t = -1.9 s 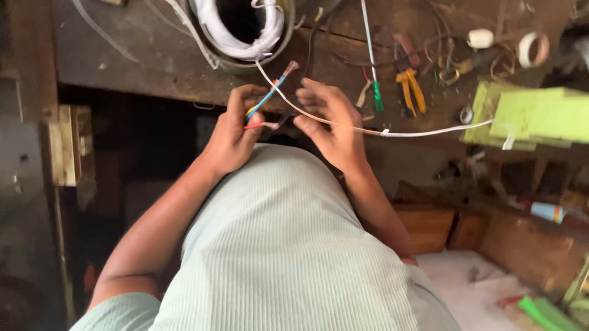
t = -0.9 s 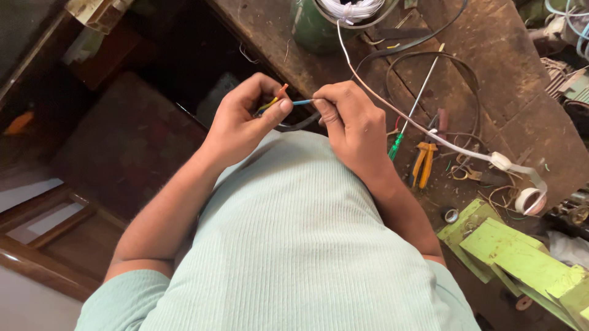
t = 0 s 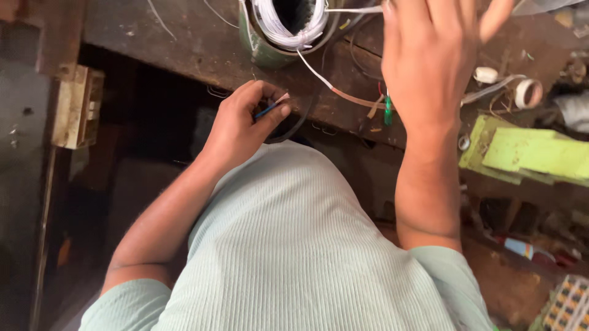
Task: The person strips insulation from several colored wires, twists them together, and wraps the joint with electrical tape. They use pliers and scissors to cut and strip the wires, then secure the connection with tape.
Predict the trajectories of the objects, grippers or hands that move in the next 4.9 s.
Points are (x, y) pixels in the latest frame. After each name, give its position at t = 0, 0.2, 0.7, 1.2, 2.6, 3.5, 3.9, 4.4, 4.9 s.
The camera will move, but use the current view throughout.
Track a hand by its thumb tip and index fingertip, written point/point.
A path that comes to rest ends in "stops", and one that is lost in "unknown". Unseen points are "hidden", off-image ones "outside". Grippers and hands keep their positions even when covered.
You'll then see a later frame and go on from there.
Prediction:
black cable with red, yellow and blue cores: (262, 113) (274, 116) (284, 105) (286, 107) (296, 108) (308, 98) stops
white lead wire with stripped end: (316, 74) (316, 74) (307, 70) (305, 68) (307, 73) (310, 70) stops
white lead wire with stripped end: (354, 10) (332, 74) (306, 79) (307, 74) (319, 77) (327, 71) stops
left hand: (288, 108)/(278, 99) (300, 104)/(297, 95) (308, 98)/(311, 103) (313, 102)/(311, 104) (312, 115)/(311, 110) (322, 108)/(320, 97) (324, 104)/(321, 90) (321, 108)/(320, 92) (320, 105)/(316, 93)
right hand: (389, 5)/outside (358, 111)/(357, 101) (322, 137)/(322, 125) (321, 137)/(319, 133) (316, 127)/(320, 131) (332, 113)/(334, 106) (340, 92)/(333, 105) (334, 110)/(340, 98) (332, 103)/(330, 112)

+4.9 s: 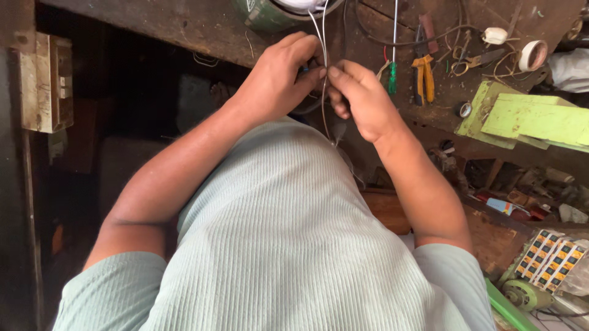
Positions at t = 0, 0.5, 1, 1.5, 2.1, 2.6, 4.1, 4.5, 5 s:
right hand: (334, 72)/(330, 81) (329, 83)/(337, 73) (340, 74)/(349, 63) (338, 78)/(331, 82) (323, 64)/(322, 67) (329, 70)/(332, 72) (328, 71)/(337, 72) (334, 71)/(337, 66) (338, 94)/(332, 102)

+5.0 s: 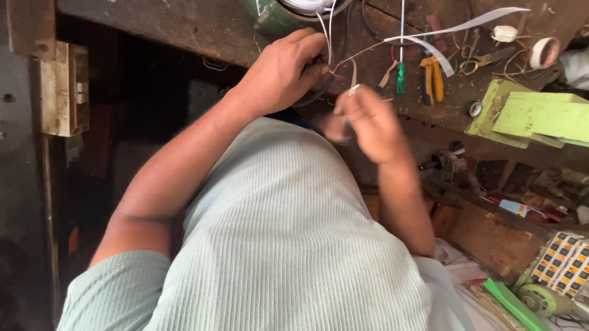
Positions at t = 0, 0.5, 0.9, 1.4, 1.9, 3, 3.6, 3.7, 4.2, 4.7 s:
right hand: (346, 95)/(339, 103) (338, 77)/(341, 62) (334, 76)/(338, 69) (343, 82)/(349, 61) (336, 73)/(333, 80) (340, 84)/(345, 70) (327, 101)/(344, 98) (328, 89)/(343, 82) (336, 86)/(347, 80) (322, 97)/(331, 89)

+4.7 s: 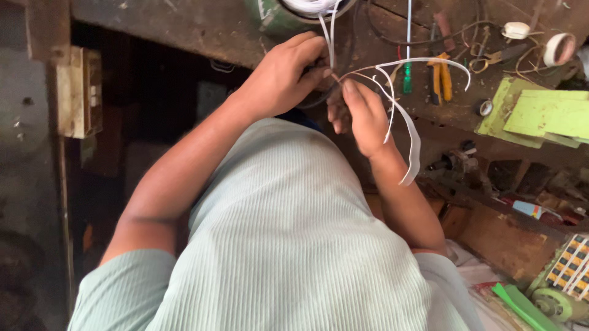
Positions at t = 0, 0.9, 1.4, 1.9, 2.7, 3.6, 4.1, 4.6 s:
black cable with red, yellow and blue cores: (316, 66) (346, 39) (346, 40) (349, 40) (306, 69) (282, 67) stops
white lead wire with stripped end: (327, 37) (364, 1) (365, 3) (364, 5) (315, 29) (261, 35) (242, 32) (294, 9)
white lead wire with stripped end: (332, 33) outside outside outside (322, 28) (268, 33) (248, 28) (299, 5)
twisted white wire tail ends: hidden hidden hidden hidden (336, 123) (320, 120) (312, 135) (313, 133)
yellow-handled pliers: (439, 63) (439, 63) (439, 63) (439, 63) (439, 63) (422, 63) (415, 87) (341, 80)
left hand: (325, 75)/(327, 56) (374, 36)/(364, 22) (368, 39)/(365, 22) (379, 33)/(369, 20) (326, 59)/(324, 51) (250, 100)/(247, 91) (279, 94)/(277, 86) (293, 73)/(287, 69)
right hand: (328, 97)/(337, 88) (371, 52)/(380, 41) (359, 45)/(353, 49) (370, 48)/(377, 41) (341, 78)/(339, 73) (400, 72)/(424, 63) (404, 107)/(388, 97) (352, 99)/(339, 78)

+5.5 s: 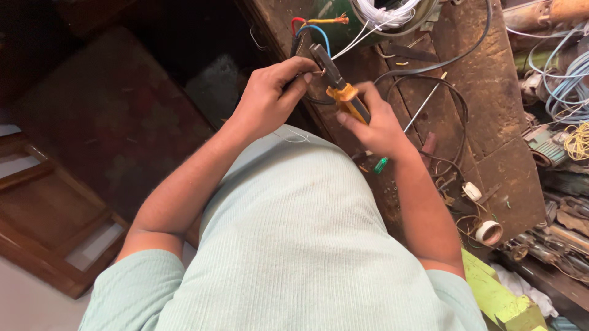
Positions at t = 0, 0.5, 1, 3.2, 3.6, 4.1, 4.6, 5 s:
twisted white wire tail ends: (287, 133) (274, 133) (190, 44) outside stops
yellow-handled pliers: (342, 93) (322, 86) (332, 142) (376, 152) (376, 152) (385, 144) (379, 166) (329, 148)
green-handled needle-nose pliers: hidden hidden hidden hidden (334, 149) (259, 82) (258, 80) (249, 87)
left hand: (309, 77)/(315, 67) (306, 65)/(304, 52) (267, 52)/(262, 42) (316, 224)/(339, 215) (325, 167)/(325, 141) (263, 94)/(257, 95) (255, 93)/(237, 89) (246, 98)/(225, 91)
right hand: (340, 120)/(344, 94) (305, 94)/(312, 94) (323, 153)/(335, 126) unknown

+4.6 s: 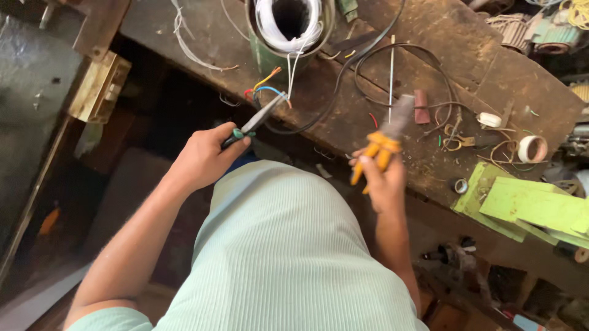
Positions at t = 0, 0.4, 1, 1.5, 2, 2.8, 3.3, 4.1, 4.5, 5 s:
black cable with red, yellow and blue cores: (256, 90) (256, 90) (256, 90) (261, 94) (264, 91) (272, 87) (275, 94) (270, 96) stops
white lead wire with stripped end: (289, 75) (289, 75) (294, 75) (295, 75) (297, 72) (311, 67) (309, 70) (307, 70) (300, 74) (299, 74)
white lead wire with stripped end: (294, 74) (294, 74) (298, 73) (299, 72) (305, 69) (319, 66) (316, 67) (313, 68) (307, 71) (306, 72)
yellow-handled pliers: (383, 144) (332, 152) (326, 142) (330, 139) (330, 144) (350, 126) (359, 125) (351, 137) (348, 141) (356, 135)
green-handled needle-nose pliers: (245, 131) (241, 139) (257, 125) (266, 119) (271, 117) (292, 99) (295, 106) (289, 108) stops
left hand: (248, 142)/(233, 146) (244, 150)/(224, 153) (259, 135)/(240, 137) (268, 130)/(251, 132) (275, 128)/(256, 125) (292, 110)/(277, 102) (295, 117)/(278, 115) (289, 119)/(272, 116) (289, 121)/(272, 117) (289, 121)/(275, 105)
right hand: (367, 160)/(372, 141) (329, 173)/(338, 157) (323, 161)/(333, 145) (328, 156)/(339, 144) (328, 172)/(329, 147) (346, 146)/(350, 115) (360, 134)/(378, 106) (350, 153)/(359, 142) (347, 155)/(352, 144) (353, 152)/(358, 140)

